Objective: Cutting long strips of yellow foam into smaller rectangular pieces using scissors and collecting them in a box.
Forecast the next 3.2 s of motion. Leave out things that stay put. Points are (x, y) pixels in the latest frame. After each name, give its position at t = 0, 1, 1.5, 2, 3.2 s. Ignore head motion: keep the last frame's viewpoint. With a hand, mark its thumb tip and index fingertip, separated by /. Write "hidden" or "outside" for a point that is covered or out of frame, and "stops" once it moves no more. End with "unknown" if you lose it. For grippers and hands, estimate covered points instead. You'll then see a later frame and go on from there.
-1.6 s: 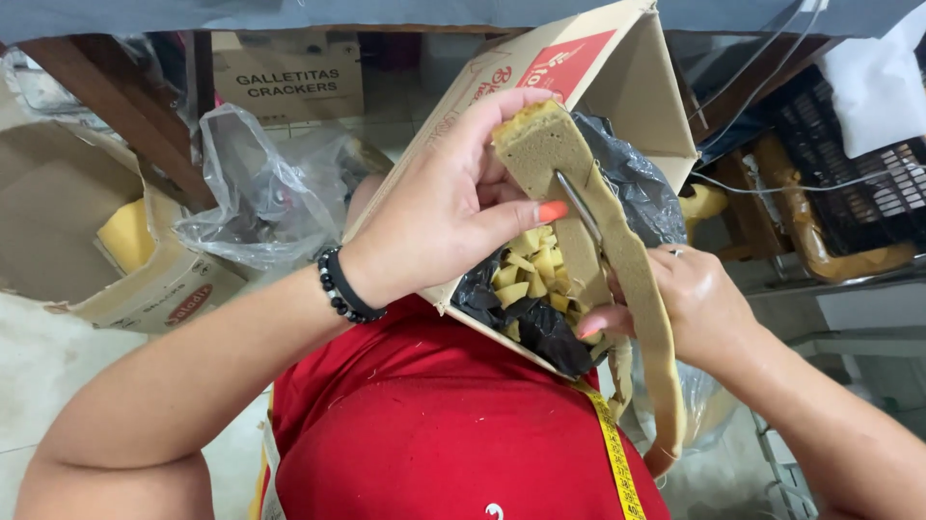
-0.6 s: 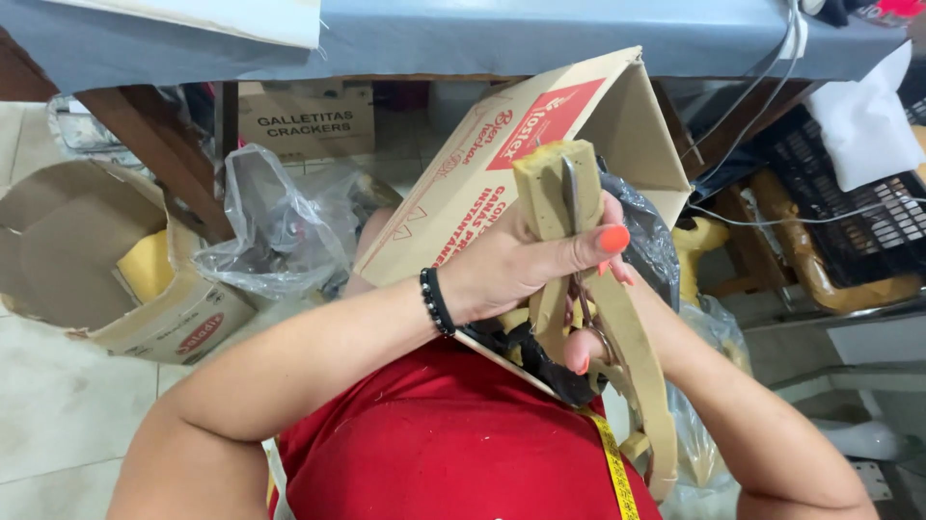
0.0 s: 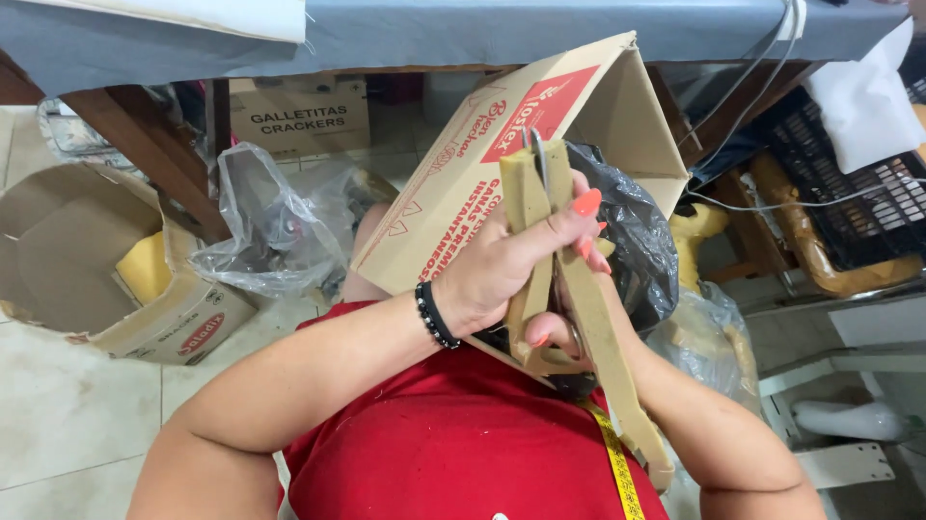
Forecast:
metal scissors: (546, 195) (752, 314) (604, 281) (573, 296) hidden
long yellow foam strip: (600, 339) (580, 270) (559, 270) (548, 291) (789, 391)
long yellow foam strip: (530, 296) (525, 265) (583, 270) (582, 248) outside
left hand: (592, 208)/(591, 206) (526, 120)/(558, 150) (552, 152)/(577, 107) (477, 160)/(514, 147) outside
right hand: (533, 336)/(527, 240) (721, 354)/(731, 356) (554, 331)/(568, 304) (546, 354)/(582, 308) (847, 336)/(852, 321)

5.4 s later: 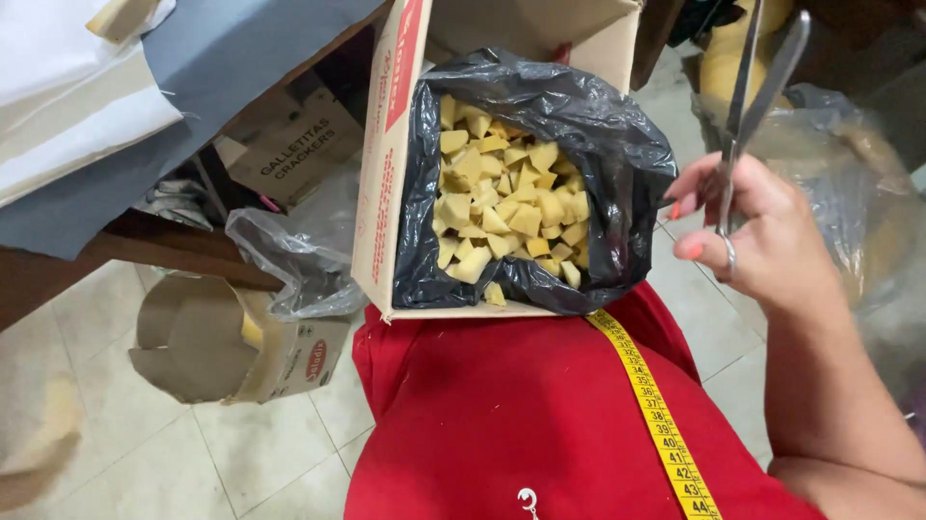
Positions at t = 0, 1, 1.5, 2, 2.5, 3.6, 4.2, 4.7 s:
metal scissors: (734, 142) (556, 244) (562, 242) (579, 248) (556, 248) (822, 162) (593, 269) (552, 246)
long yellow foam strip: hidden (430, 285) (415, 288) (411, 290) (426, 281) (435, 269) (425, 275) (349, 367)
black plastic bag: (528, 185) (528, 185) (528, 185) (528, 185) (528, 185) (542, 161) (529, 159) (529, 159)
right hand: (676, 254)/(677, 197) (565, 318)/(596, 295) (575, 312)/(606, 293) (599, 302)/(618, 297) (577, 316)/(605, 291) (691, 176)/(764, 177) (614, 351)/(607, 317) (570, 318)/(610, 300)

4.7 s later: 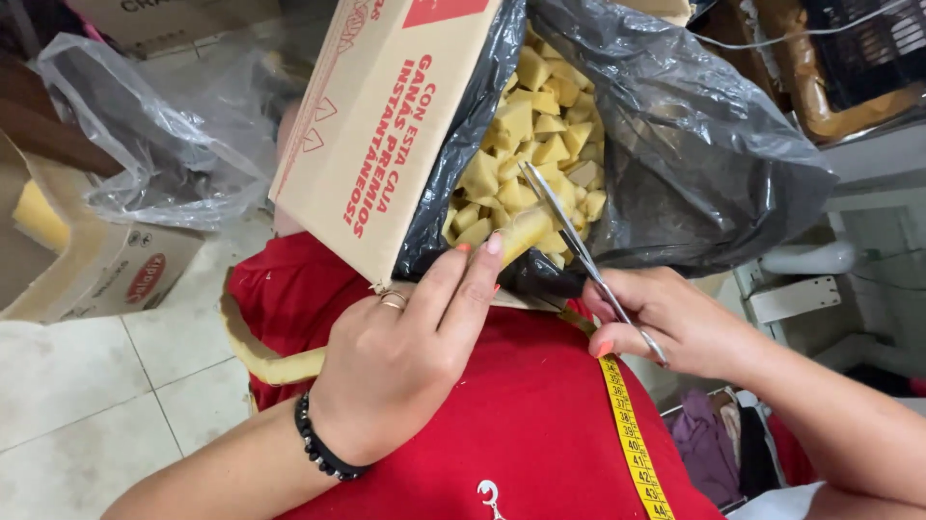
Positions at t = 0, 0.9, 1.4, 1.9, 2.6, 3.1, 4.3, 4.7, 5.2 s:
metal scissors: (579, 250) (570, 264) (577, 264) (591, 275) (572, 261) (592, 277) (587, 266) (583, 251) (586, 272)
long yellow foam strip: (321, 361) (300, 364) (301, 362) (304, 359) (312, 350) (318, 344) (339, 331) (329, 331) (340, 332)
left hand: (453, 283)/(492, 243) (456, 307)/(486, 263) (463, 281)/(486, 261) (484, 264)/(491, 246) (474, 253)/(494, 233) (496, 252)/(503, 224) (510, 251)/(524, 236) (494, 244)/(504, 247) (510, 249)/(529, 233)
right hand: (594, 340)/(618, 322) (603, 356)/(608, 327) (593, 345)/(624, 335) (646, 361)/(615, 343) (589, 336)/(609, 327) (647, 363)/(613, 340) (632, 352)/(608, 332) (593, 326)/(618, 321) (633, 357)/(604, 337)

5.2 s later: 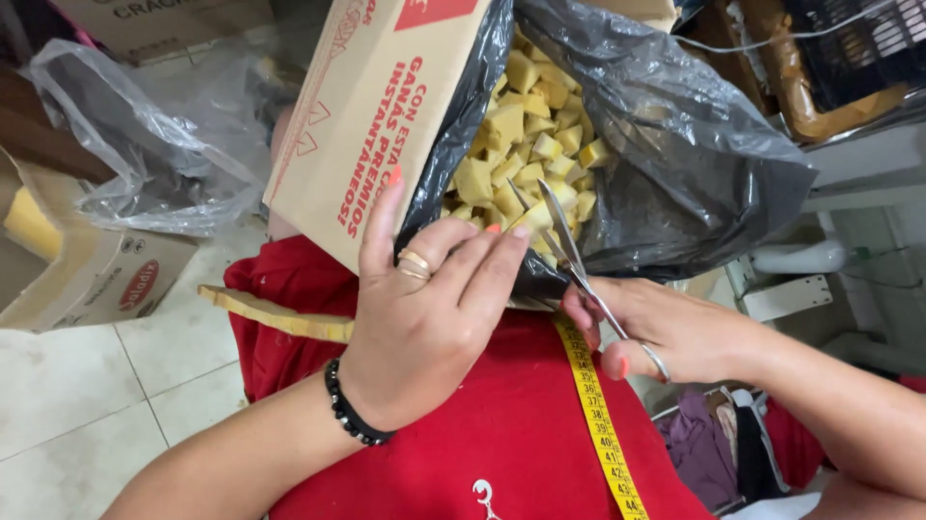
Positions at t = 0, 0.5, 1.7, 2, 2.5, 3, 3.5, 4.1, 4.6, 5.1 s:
metal scissors: (576, 270) (574, 248) (568, 261) (581, 257) (570, 248) (588, 276) (571, 246) (568, 248) (580, 277) (580, 240)
long yellow foam strip: (333, 329) (316, 335) (323, 331) (301, 333) (318, 331) (328, 328) (334, 321) (348, 315) (336, 335) (326, 350)
left hand: (499, 247)/(518, 230) (466, 242)/(490, 237) (468, 236)/(490, 224) (464, 227)/(476, 227) (455, 229)/(484, 203) (484, 205)/(495, 201) (478, 230)/(499, 222) (483, 243)/(522, 215) (495, 245)/(514, 229) (466, 259)/(505, 233)
right hand: (622, 351)/(595, 335) (580, 325)/(608, 322) (578, 347)/(610, 337) (635, 345)/(615, 337) (595, 324)/(606, 326) (641, 361)/(594, 341) (578, 322)/(602, 326) (584, 324)/(601, 320) (629, 356)/(602, 344) (587, 318)/(613, 321)

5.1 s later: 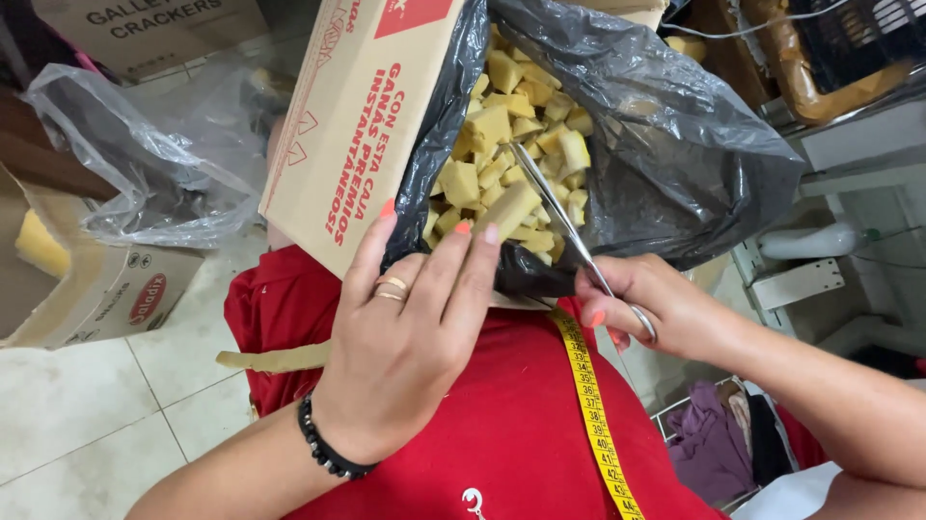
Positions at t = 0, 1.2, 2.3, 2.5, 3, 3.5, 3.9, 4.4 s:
metal scissors: (573, 237) (567, 261) (567, 272) (562, 251) (562, 249) (561, 258) (568, 250) (568, 273)
left hand: (454, 260)/(491, 233) (484, 249)/(511, 227) (493, 236)/(495, 223) (486, 232)/(492, 216) (484, 239)/(484, 226) (508, 227)/(506, 215) (479, 246)/(474, 234) (480, 235)/(493, 224)
right hand: (582, 314)/(609, 316) (602, 337)/(583, 326) (614, 345)/(584, 337) (580, 333)/(594, 324) (571, 334)/(597, 329) (597, 343)/(582, 326) (576, 322)/(598, 324) (617, 352)/(590, 340)

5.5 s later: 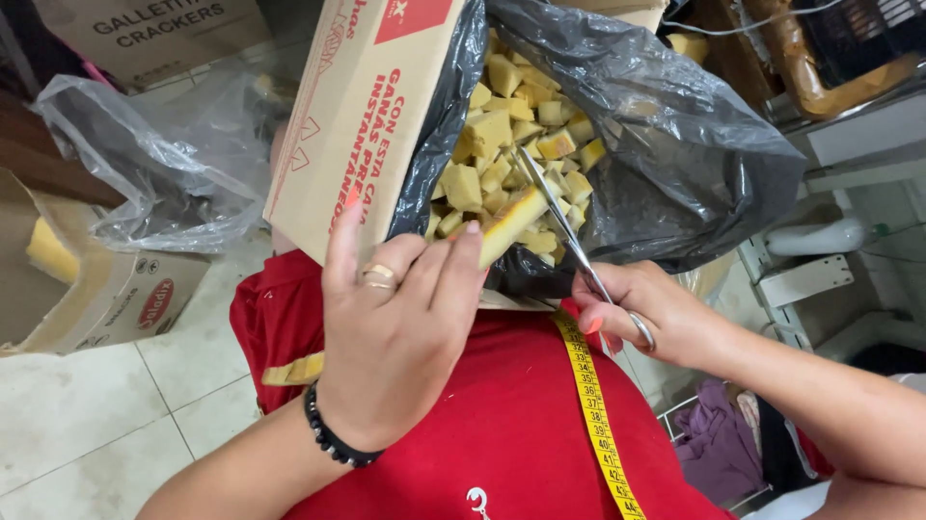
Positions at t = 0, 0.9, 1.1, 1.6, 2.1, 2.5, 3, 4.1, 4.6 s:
metal scissors: (572, 243) (567, 243) (569, 244) (562, 263) (590, 282) (559, 268) (576, 260) (568, 266) (545, 255)
long yellow foam strip: (314, 367) (492, 236) (497, 236) (495, 241) (494, 219) (523, 227) (506, 196) (338, 336) (316, 357)
left hand: (471, 245)/(474, 226) (477, 245)/(480, 220) (479, 256)/(477, 228) (452, 262)/(480, 241) (469, 247)/(479, 204) (470, 245)/(510, 205) (454, 237)/(489, 202) (487, 248)/(515, 212) (466, 256)/(501, 214)
right hand: (580, 316)/(606, 315) (574, 321)/(597, 320) (577, 327)/(598, 326) (572, 334)/(583, 347) (652, 381)/(576, 351) (564, 355)/(557, 322) (586, 333)/(577, 330) (606, 350)/(562, 328) (537, 326)/(562, 323)

